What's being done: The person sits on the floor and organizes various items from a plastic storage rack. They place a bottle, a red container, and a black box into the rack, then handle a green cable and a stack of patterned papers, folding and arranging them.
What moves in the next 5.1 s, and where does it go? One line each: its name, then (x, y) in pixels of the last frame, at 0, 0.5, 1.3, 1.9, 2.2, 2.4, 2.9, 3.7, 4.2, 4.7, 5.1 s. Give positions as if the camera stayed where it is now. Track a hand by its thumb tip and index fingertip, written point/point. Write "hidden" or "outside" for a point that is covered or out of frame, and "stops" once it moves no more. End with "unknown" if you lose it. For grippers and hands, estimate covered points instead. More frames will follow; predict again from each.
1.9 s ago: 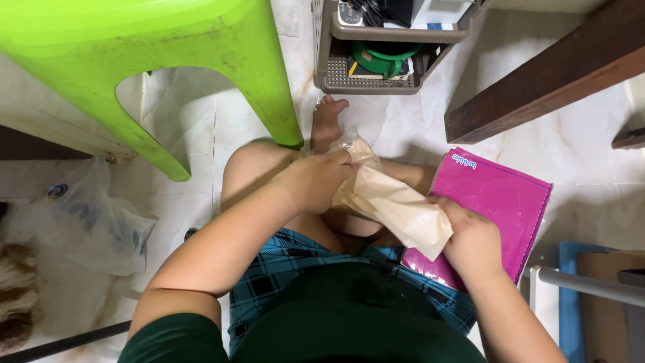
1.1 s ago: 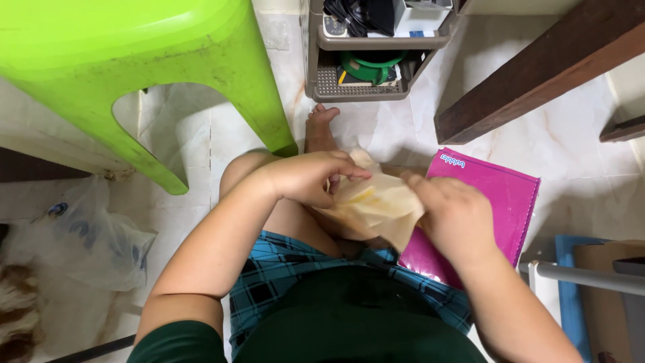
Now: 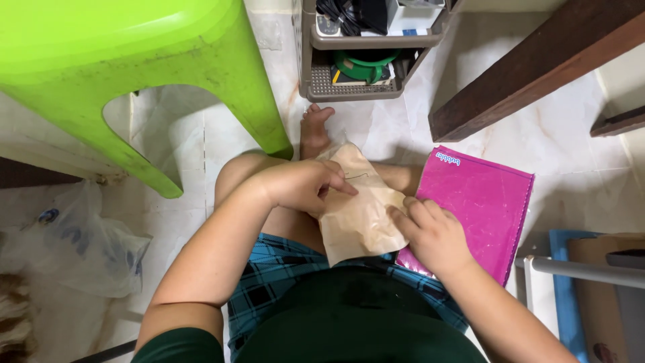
loose yellow checkered paper sheet: (363, 222) (359, 230) (361, 214) (427, 201) (399, 201) (372, 190) (390, 219) (380, 206) (253, 223) (144, 237) (144, 237)
plastic pack of yellow checkered papers: (351, 177) (351, 184) (344, 181) (370, 239) (370, 239) (370, 239) (370, 239) (370, 239) (370, 239) (364, 214) (392, 208)
left hand: (325, 210)/(357, 195) (329, 206)/(362, 189) (339, 201)/(370, 183) (355, 194)/(374, 186) (358, 183)/(376, 186) (373, 187)/(385, 183) (379, 171)/(412, 180) (385, 231)/(388, 193) (250, 221)/(247, 214) (331, 249)/(329, 219) (358, 238)/(373, 205)
right hand: (406, 227)/(388, 205) (383, 245)/(357, 221) (377, 210)/(363, 186) (470, 197)/(462, 179) (440, 200)/(436, 184) (389, 219)/(391, 211) (406, 209)/(392, 199) (372, 222)/(403, 178) (366, 217)/(369, 178) (386, 252)/(376, 215) (432, 196)/(423, 178)

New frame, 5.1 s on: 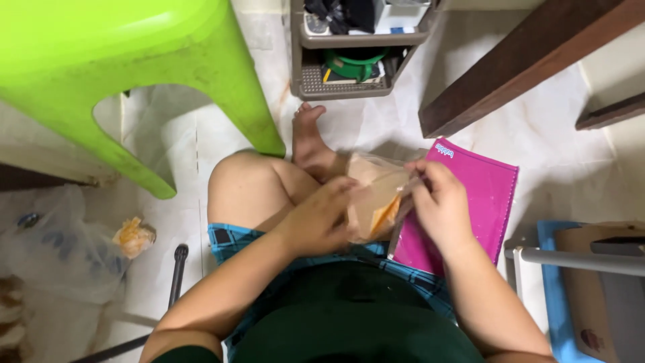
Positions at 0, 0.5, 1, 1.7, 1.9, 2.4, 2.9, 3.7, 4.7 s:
plastic pack of yellow checkered papers: (379, 198) (400, 206) (361, 176) (339, 164) (275, 186) (267, 208) (272, 211) (448, 231) (416, 193)
magenta paper pack: (466, 210) (466, 210) (466, 210) (466, 210) (466, 210) (466, 210) (466, 210) (466, 210) (420, 161)
left hand: (348, 229)/(361, 196) (353, 238)/(370, 230) (325, 188)/(330, 181) (269, 150)/(278, 143) (232, 221)/(239, 216) (239, 246)/(237, 250) (237, 257)/(232, 244) (399, 188)/(399, 187) (377, 190)/(375, 163)
right hand: (418, 186)/(410, 169) (436, 183)/(429, 161) (388, 208)/(395, 152) (388, 167)/(389, 165) (345, 225)/(344, 218) (321, 233)/(324, 239) (325, 229)/(327, 211) (502, 236)/(494, 231) (444, 178)/(457, 158)

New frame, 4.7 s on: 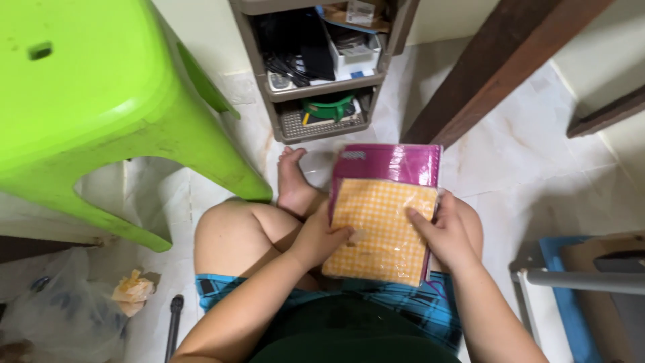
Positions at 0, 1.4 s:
plastic pack of yellow checkered papers: (381, 231) (358, 170)
magenta paper pack: (387, 197) (354, 151)
left hand: (350, 227)/(346, 201) (324, 127)/(328, 107)
right hand: (414, 211)/(426, 190) (357, 190)/(355, 187)

